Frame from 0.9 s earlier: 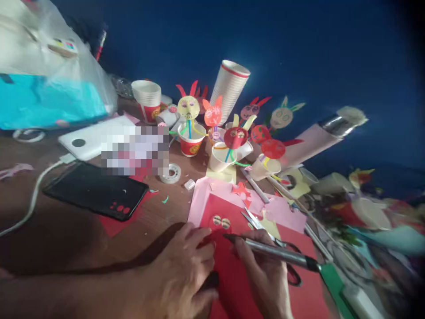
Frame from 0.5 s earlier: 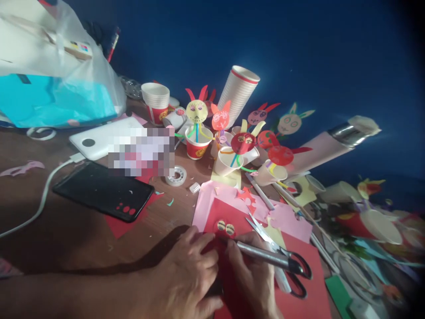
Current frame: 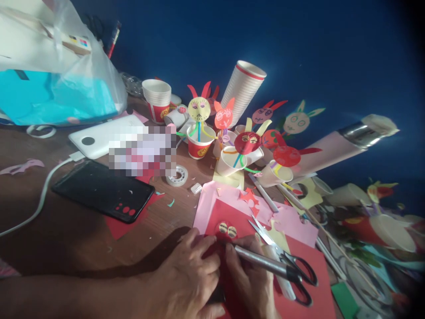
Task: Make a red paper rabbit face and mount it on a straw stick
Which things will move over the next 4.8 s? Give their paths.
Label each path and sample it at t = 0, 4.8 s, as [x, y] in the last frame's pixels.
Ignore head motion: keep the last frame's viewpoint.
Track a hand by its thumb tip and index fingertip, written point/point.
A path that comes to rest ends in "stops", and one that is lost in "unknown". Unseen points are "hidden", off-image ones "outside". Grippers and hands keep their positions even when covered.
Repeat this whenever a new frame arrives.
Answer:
left hand: [228, 312]/[223, 273] [214, 307]/[214, 292]

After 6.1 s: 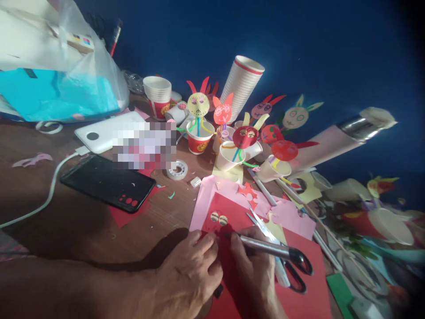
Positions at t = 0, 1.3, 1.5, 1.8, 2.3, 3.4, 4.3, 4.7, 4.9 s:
silver and black marker pen: [267, 247] [273, 249] [272, 249] [271, 248] [270, 246] [277, 246] [271, 245] [270, 244] [284, 248]
right hand: [233, 235]/[235, 244] [239, 235]/[242, 243] [238, 235]/[243, 244] [236, 235]/[240, 244] [238, 233]/[240, 242] [243, 231]/[246, 239] [239, 232]/[242, 239] [240, 231]/[243, 241] [249, 230]/[252, 237]

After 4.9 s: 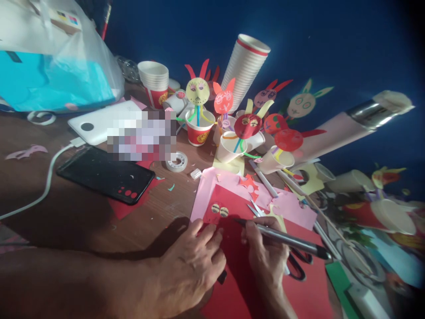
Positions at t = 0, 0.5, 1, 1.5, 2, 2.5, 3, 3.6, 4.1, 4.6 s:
silver and black marker pen: [286, 238] [298, 268] [256, 223] [252, 226] [248, 225] stops
right hand: [250, 221]/[253, 227] [267, 234]/[276, 228] [224, 214]/[227, 221] [223, 216]/[224, 224] [220, 216]/[222, 222] [220, 216]/[221, 222] [219, 216]/[222, 223] [220, 216]/[223, 222] [219, 214]/[221, 219] [219, 214]/[221, 219]

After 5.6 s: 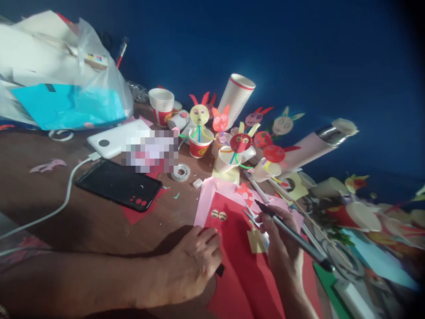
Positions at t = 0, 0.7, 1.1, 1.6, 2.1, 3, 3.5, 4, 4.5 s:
silver and black marker pen: [294, 235] [277, 262] [253, 254] [239, 234] [228, 233] [221, 246] [218, 246] [218, 245] hidden
red paper rabbit face: [218, 221] [220, 225] [220, 225] [220, 225] [220, 225] [213, 228] [211, 228] [213, 228] [231, 218]
black pen cap: [220, 269] [199, 196] [198, 197] [198, 199] [199, 199] [194, 197] [194, 203] [192, 199] [214, 199]
left hand: [213, 269]/[219, 257] [209, 204]/[212, 205] [211, 200]/[210, 200] [213, 201]/[209, 208] [213, 200]/[210, 206] [211, 200]/[208, 204] [214, 207]/[209, 213] [211, 204]/[205, 209] [234, 207]/[226, 213]
right hand: [266, 217]/[267, 209] [267, 242]/[267, 229] [249, 242]/[245, 224] [236, 224]/[233, 213] [234, 226]/[228, 211] [218, 239]/[220, 219] [215, 236]/[216, 219] [219, 235]/[221, 217] unknown

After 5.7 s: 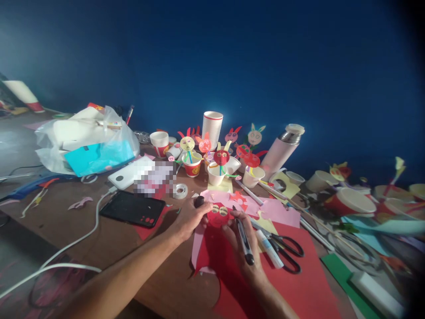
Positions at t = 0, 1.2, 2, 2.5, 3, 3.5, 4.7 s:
silver and black marker pen: [243, 237] [252, 234] [256, 233] [255, 232] [260, 230] [257, 231] [249, 235]
red paper rabbit face: [218, 215] [219, 211] [224, 222] [224, 224] [229, 219] [228, 220] [220, 224]
black pen cap: [199, 202] [195, 203] [202, 210] [202, 210] [202, 211] [198, 207] [195, 216]
left hand: [215, 203]/[210, 208] [211, 201]/[205, 212] [216, 210]/[210, 221] [217, 212]/[211, 222] [219, 212]/[212, 224] [212, 207]/[210, 213] [209, 215]/[208, 222]
right hand: [226, 227]/[232, 218] [238, 221]/[242, 210] [240, 219]/[244, 210] [239, 219]/[244, 210] [244, 216]/[249, 208] [243, 218]/[248, 210] [235, 220]/[241, 211]

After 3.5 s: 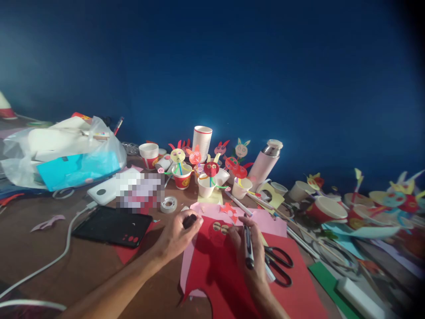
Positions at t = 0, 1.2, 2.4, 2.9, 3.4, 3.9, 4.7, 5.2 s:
silver and black marker pen: [248, 244] [241, 248] [238, 247] [236, 246] [246, 249] [257, 259] [253, 250] [240, 258]
red paper rabbit face: [220, 233] [212, 238] [214, 223] [211, 221] [212, 221] [211, 226] stops
black pen cap: [189, 221] [185, 231] [193, 214] stops
left hand: [203, 219]/[201, 226] [200, 229]/[199, 237] [205, 213]/[200, 224] [204, 211]/[199, 223] [204, 212]/[199, 224] [204, 217]/[199, 226] stops
right hand: [234, 230]/[239, 222] [227, 233]/[232, 223] [233, 235]/[233, 224] [232, 233]/[233, 222] [239, 235]/[239, 219] [241, 241]/[240, 229] [241, 231]/[242, 221] [233, 237]/[233, 226]

